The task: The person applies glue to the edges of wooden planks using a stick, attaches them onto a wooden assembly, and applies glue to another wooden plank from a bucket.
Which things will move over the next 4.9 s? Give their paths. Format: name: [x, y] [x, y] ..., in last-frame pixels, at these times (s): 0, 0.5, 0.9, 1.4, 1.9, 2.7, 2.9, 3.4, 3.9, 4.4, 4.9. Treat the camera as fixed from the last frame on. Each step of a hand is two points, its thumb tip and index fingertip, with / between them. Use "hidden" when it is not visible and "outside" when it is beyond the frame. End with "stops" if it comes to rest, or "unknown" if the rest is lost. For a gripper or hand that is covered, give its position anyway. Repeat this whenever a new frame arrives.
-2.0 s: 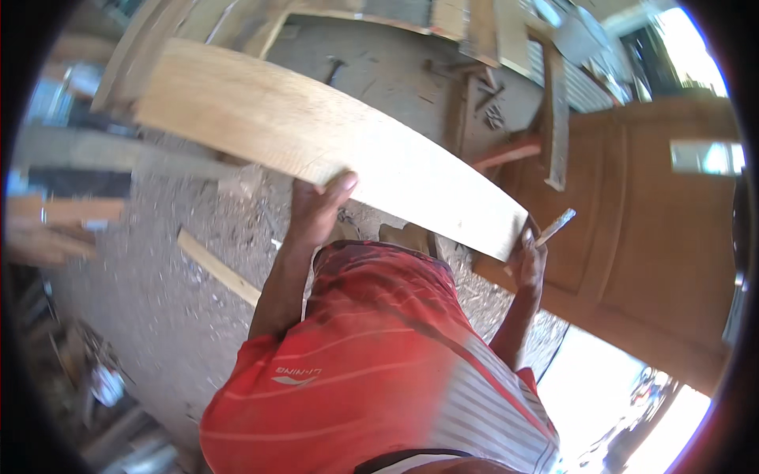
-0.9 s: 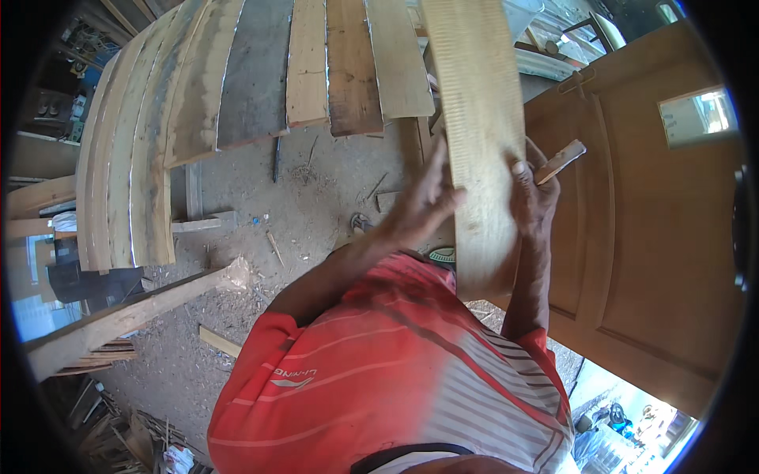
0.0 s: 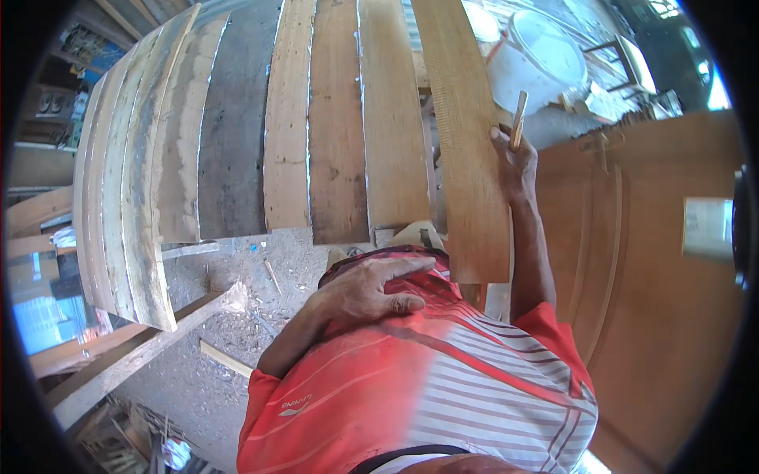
light wooden plank with dark marks on its edge: [468, 130] [456, 128] [448, 139] [447, 152] [443, 139] [439, 125] [438, 125] [438, 120] [439, 107] [397, 215] [350, 122]
wooden glue stick: [518, 121] [504, 106] [492, 96] [486, 100] [486, 86] [479, 84] [480, 86] [483, 84] [512, 128] [513, 179] [502, 208]
left hand: [422, 309]/[428, 259] [451, 279]/[447, 251] [441, 272]/[431, 260] [426, 240]/[430, 235] [420, 236]/[427, 234] [420, 233]/[423, 232] [418, 234]/[421, 234] [444, 264]/[437, 258] [394, 191]/[397, 117] [314, 239]/[299, 192] [303, 198]/[280, 168]
right hand: [491, 132]/[499, 129] [482, 110]/[480, 115] [472, 102]/[467, 106] [468, 94]/[463, 99] [464, 90]/[463, 95] [461, 91]/[458, 97] [462, 93]/[458, 99] [464, 93]/[461, 98] [483, 131]/[487, 119] [517, 186]/[514, 155] [471, 213]/[464, 185]

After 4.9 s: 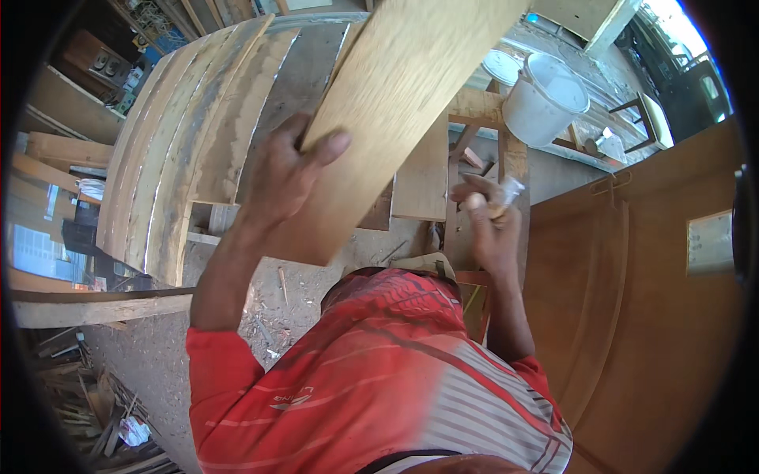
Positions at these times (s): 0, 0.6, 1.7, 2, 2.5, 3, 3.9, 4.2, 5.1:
light wooden plank with dark marks on its edge: [391, 101] [491, 133] [465, 160] [463, 165] [462, 157] [471, 159] [483, 168] [484, 184] [433, 297]
wooden glue stick: [504, 197] [539, 191] [507, 178] [504, 178] [504, 174] [515, 166] [530, 181] [523, 209] [501, 259]
left hand: [348, 142]/[332, 129] [487, 134]/[456, 106] [429, 236]/[432, 241] [429, 236]/[435, 239] [431, 235]/[439, 238] [422, 288]/[427, 280] [427, 328]/[423, 304] [505, 283]/[482, 240] [360, 430]/[327, 375]
right hand: [477, 195]/[474, 178] [514, 192]/[519, 181] [489, 178]/[491, 173] [487, 181]/[490, 175] [486, 178]/[488, 172] [492, 174]/[491, 172] [510, 188]/[499, 192] [503, 214]/[485, 216] [480, 271]/[464, 255]

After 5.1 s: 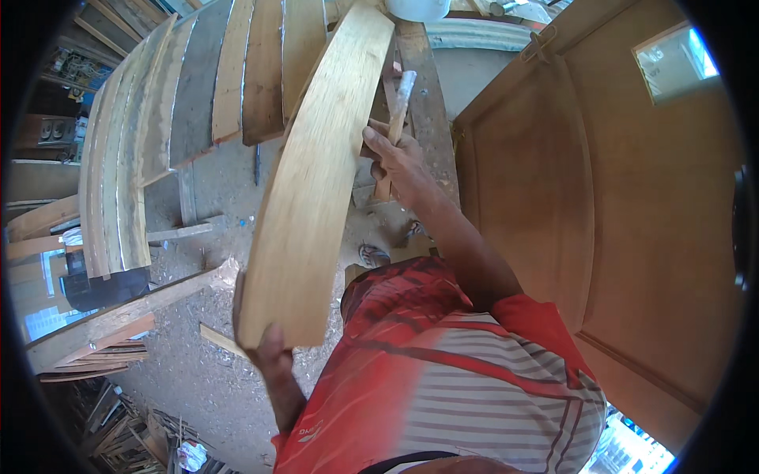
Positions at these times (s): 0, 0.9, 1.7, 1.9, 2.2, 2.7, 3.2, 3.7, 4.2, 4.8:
light wooden plank with dark marks on its edge: [318, 166] [336, 192] [380, 217] [382, 216] [376, 211] [355, 204] [337, 212] [327, 218] [322, 213] [323, 202]
wooden glue stick: [397, 118] [486, 13] outside outside outside outside [455, 78] [429, 102] [393, 134] [421, 99]
left hand: [274, 328]/[244, 278] [242, 380]/[221, 350] outside/[258, 425] outside/[279, 428] outside/[275, 421] [258, 449]/[231, 402] [231, 405]/[230, 362] [232, 392]/[226, 347] [223, 387]/[220, 345] [207, 386]/[209, 344]
right hand: [369, 132]/[361, 130] [490, 43]/[477, 31] outside outside outside outside [478, 89]/[461, 79] [462, 130]/[436, 105] [447, 145]/[414, 119] [457, 111]/[441, 98]

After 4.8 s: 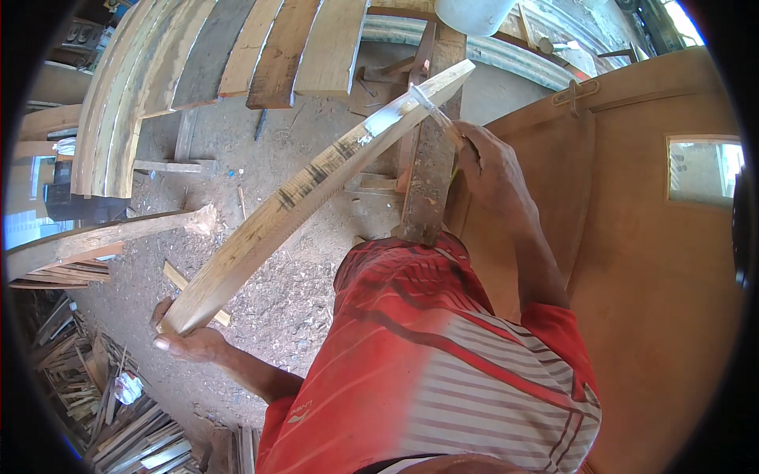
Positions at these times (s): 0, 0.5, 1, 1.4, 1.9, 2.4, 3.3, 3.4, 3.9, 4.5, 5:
light wooden plank with dark marks on its edge: [308, 187] [315, 190] [314, 194] [311, 190] [314, 187] [326, 189] [363, 218] [361, 217] [335, 192] [326, 188] [324, 189]
wooden glue stick: [436, 115] [474, 99] [446, 114] [453, 108] [468, 89] [530, 62] outside outside [519, 37] [479, 93] [483, 88]
left hand: [155, 339]/[165, 297] [155, 347]/[168, 306] [162, 347]/[170, 305] [158, 343]/[166, 302] [150, 352]/[160, 308] [148, 361]/[157, 318] [213, 425]/[214, 378] [204, 421]/[208, 374] [168, 382]/[171, 337] [162, 369]/[164, 324] [160, 371]/[161, 327]
right hand: [468, 139]/[458, 120] [489, 128]/[481, 114] [472, 156]/[453, 119] [478, 147]/[463, 111] [491, 123]/[478, 94] [535, 74]/[528, 53] outside outside [541, 50]/[528, 45] [503, 118]/[487, 98] [504, 109]/[491, 90]

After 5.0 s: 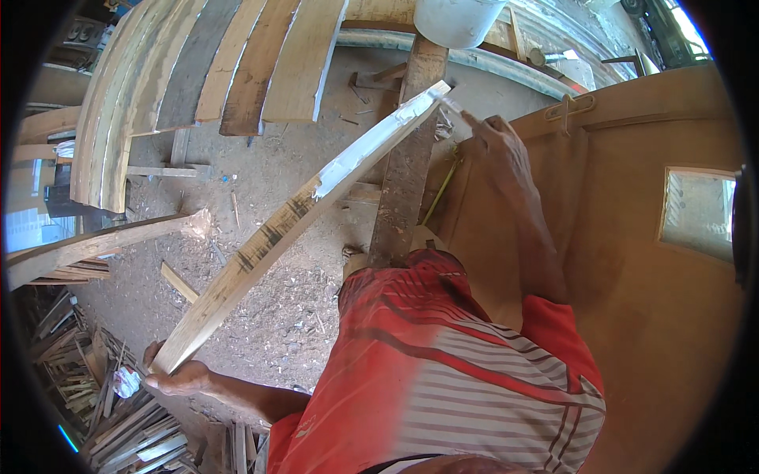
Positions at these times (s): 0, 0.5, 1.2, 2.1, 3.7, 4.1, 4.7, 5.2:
wooden glue stick: [458, 111] [441, 110] [460, 93] [452, 97] [397, 127] [400, 127] [415, 130] [410, 128]
left hand: [149, 381]/[150, 342] [149, 383]/[149, 347] [144, 379]/[146, 341] [147, 381]/[147, 345] [138, 361]/[153, 329] [138, 358]/[151, 327] [141, 371]/[152, 338] [150, 382]/[157, 343]
right hand: [480, 134]/[467, 114] [471, 141]/[452, 115] [481, 123]/[471, 101] [476, 124]/[466, 103] [433, 153]/[423, 128] [439, 154]/[421, 132] [451, 141]/[437, 120] [444, 154]/[433, 132]

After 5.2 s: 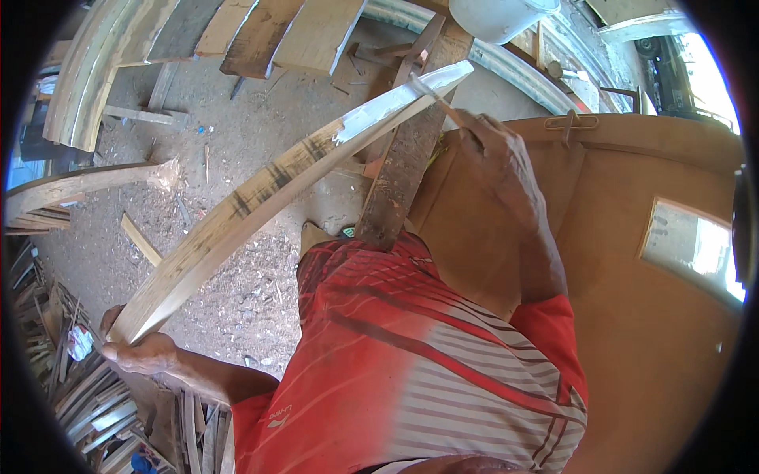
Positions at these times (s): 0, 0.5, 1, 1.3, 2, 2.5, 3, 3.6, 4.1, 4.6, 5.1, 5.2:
light wooden plank with dark marks on its edge: [282, 180] [229, 236] [213, 268] [220, 257] [254, 220] [246, 229] [244, 223] [228, 244] [219, 286] [214, 300] [213, 287] [212, 287]
wooden glue stick: [439, 101] [320, 192] [301, 228] [316, 205] [443, 108] [441, 119] [395, 151] [386, 148] [305, 222] [342, 226] [345, 202] [364, 189]
left hand: [108, 356]/[115, 306] [138, 348]/[136, 295] [176, 337]/[148, 299] [170, 333]/[146, 295] [159, 354]/[142, 308] [157, 343]/[141, 301] [151, 337]/[135, 295] [148, 336]/[139, 296] [201, 321]/[161, 316] [211, 327]/[166, 321] [205, 319]/[161, 312] [204, 318]/[161, 311]
right hand: [468, 134]/[461, 111] [366, 236]/[351, 199] [340, 271]/[314, 241] [361, 249]/[328, 220] [461, 143]/[454, 116] [462, 161]/[458, 133] [436, 178]/[432, 149] [377, 183]/[385, 163] [328, 269]/[322, 243] [378, 273]/[363, 244] [376, 251]/[367, 219] [386, 236]/[381, 205]

